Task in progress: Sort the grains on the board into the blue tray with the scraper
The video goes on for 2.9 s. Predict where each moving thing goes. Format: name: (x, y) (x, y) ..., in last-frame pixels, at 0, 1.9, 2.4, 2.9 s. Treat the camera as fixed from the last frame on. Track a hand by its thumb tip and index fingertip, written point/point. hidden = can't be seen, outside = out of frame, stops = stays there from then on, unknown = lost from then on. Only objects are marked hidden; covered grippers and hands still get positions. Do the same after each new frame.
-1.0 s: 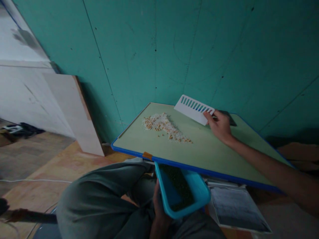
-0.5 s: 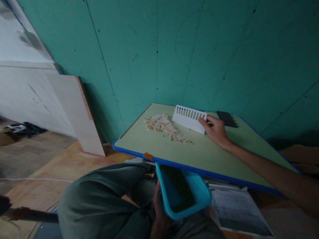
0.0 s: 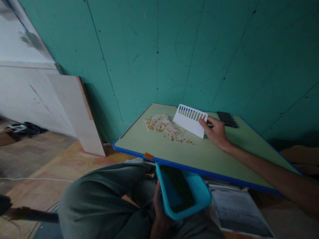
white slotted plastic scraper: (190, 121) (182, 129) (187, 122) (182, 125)
right hand: (199, 120)/(201, 126) (193, 130)/(196, 133) (196, 123)/(197, 126) (192, 126)/(194, 129)

